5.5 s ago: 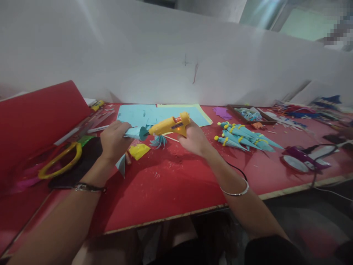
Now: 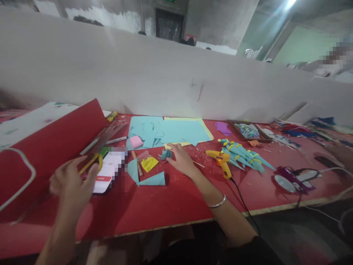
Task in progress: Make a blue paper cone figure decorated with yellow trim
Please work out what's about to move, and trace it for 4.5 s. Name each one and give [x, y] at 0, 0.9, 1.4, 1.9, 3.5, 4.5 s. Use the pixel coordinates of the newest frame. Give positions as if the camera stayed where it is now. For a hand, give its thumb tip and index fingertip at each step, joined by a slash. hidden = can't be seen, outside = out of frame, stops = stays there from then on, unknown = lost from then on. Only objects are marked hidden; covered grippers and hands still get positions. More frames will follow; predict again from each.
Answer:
right hand: [168, 159]/[166, 147] [168, 159]/[165, 157] [166, 162]/[163, 153] [160, 168]/[160, 155] [161, 162]/[160, 156] [163, 161]/[162, 156]

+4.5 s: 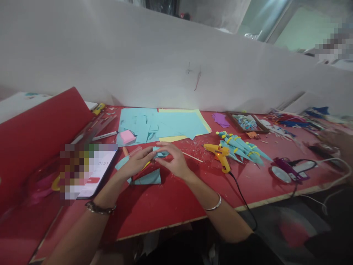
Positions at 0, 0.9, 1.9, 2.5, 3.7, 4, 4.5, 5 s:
blue paper cone: [150, 177] [150, 177] [156, 172] [152, 147] [153, 155] stops
pleated blue paper swirl: [160, 153] [162, 152] [167, 148] [172, 142] [162, 152] stops
left hand: [156, 152]/[159, 155] [156, 150]/[159, 155] [149, 175]/[153, 170] [158, 149]/[154, 149] [154, 155]/[152, 153] stops
right hand: [157, 159]/[156, 154] [159, 155]/[157, 151] [164, 149]/[163, 145] [172, 142]/[172, 138] [162, 154]/[161, 153] [161, 153]/[160, 150] [158, 158]/[157, 154] [158, 159]/[157, 154]

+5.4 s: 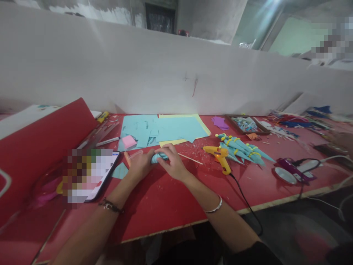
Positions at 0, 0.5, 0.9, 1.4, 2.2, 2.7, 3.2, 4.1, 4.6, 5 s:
blue paper cone: [154, 159] [152, 156] [154, 164] [154, 161] [166, 150] [164, 153] [165, 154] [163, 165] [161, 170] [161, 168]
pleated blue paper swirl: [161, 156] [156, 151] [156, 160] [156, 157] [157, 145] [157, 151] [157, 151] [162, 162] [160, 166] [161, 164]
left hand: [155, 160]/[154, 153] [153, 159]/[153, 155] [156, 163]/[157, 157] [158, 162]/[160, 161] [153, 153]/[153, 144] [156, 154]/[157, 147] [158, 155]/[156, 147] [166, 165]/[168, 160] [173, 174]/[170, 160] [173, 170]/[168, 164]
right hand: [158, 159]/[154, 153] [155, 162]/[161, 141] [151, 169]/[151, 156] [151, 167]/[153, 156] [162, 154]/[162, 150] [163, 158]/[161, 154] [164, 157]/[160, 153] [157, 167]/[158, 165] [158, 169]/[157, 169] [156, 168]/[158, 168]

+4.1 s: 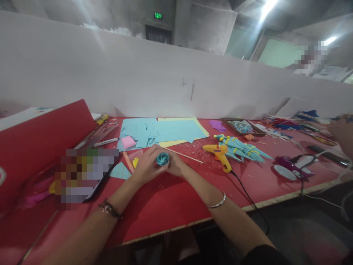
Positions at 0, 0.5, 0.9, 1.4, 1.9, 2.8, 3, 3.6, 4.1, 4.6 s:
blue paper cone: [164, 162] [162, 167] [162, 165] [157, 159] [151, 153] [150, 149] [150, 149] [149, 145] [150, 142] [149, 146]
pleated blue paper swirl: [163, 159] [161, 163] [161, 161] [157, 154] [149, 145] [143, 140] [142, 140] [141, 135] [142, 131] [141, 135]
left hand: [167, 161]/[169, 157] [174, 169]/[171, 155] [174, 165]/[169, 160] [169, 158]/[161, 155] [160, 150]/[157, 155] [156, 147]/[156, 156] [157, 148]/[157, 155] [161, 149]/[155, 154] [158, 148]/[155, 151] [151, 144]/[151, 146]
right hand: [157, 164]/[159, 163] [158, 167]/[157, 167] [157, 165]/[159, 166] [156, 166]/[156, 169] [152, 168]/[154, 175] [151, 163]/[155, 171] [151, 164]/[154, 171] [154, 158]/[154, 168] [156, 155]/[155, 163] [155, 159]/[152, 167]

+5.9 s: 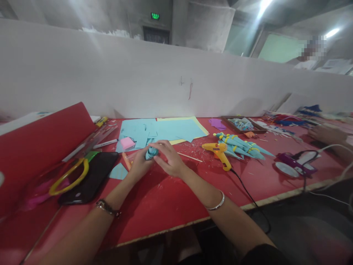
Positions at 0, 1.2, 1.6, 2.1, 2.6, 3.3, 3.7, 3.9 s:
blue paper cone: [149, 156] [152, 158] [155, 157] [162, 150] [165, 147] [165, 147] [165, 151] [164, 150]
pleated blue paper swirl: [153, 152] [154, 154] [156, 155] [161, 147] [164, 144] [169, 141] [164, 144] [164, 142]
left hand: [155, 157]/[157, 152] [157, 158]/[157, 155] [154, 156]/[157, 151] [142, 159]/[144, 155] [112, 163]/[108, 152] [168, 152]/[168, 141] [170, 160]/[169, 161] [169, 159]/[165, 161]
right hand: [155, 157]/[149, 145] [150, 164]/[150, 143] [154, 160]/[151, 149] [158, 153]/[158, 145] [161, 150]/[161, 143] [163, 147]/[166, 144] [161, 151]/[161, 146] [160, 151]/[159, 148]

